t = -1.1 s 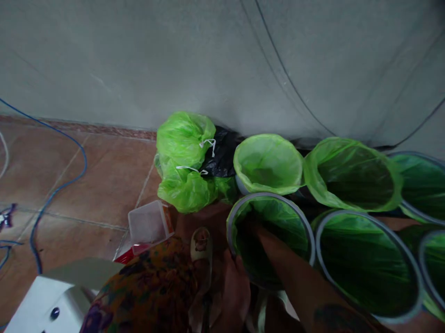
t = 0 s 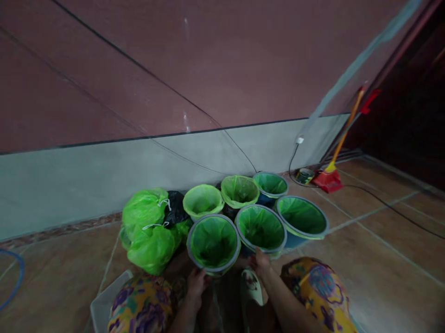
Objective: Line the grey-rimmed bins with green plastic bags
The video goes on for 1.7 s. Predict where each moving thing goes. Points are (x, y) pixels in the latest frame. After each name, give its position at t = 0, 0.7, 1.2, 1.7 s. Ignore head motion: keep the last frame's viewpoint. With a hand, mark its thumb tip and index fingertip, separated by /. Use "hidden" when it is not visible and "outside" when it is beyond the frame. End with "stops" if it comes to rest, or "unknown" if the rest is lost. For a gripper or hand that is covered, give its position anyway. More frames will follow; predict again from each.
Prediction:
left hand: (208, 267)/(205, 269) (212, 271)/(208, 273) (209, 271)/(208, 274) outside/(187, 324)
right hand: (254, 243)/(255, 250) (260, 247)/(259, 250) (251, 254)/(251, 257) (235, 258)/(236, 256)

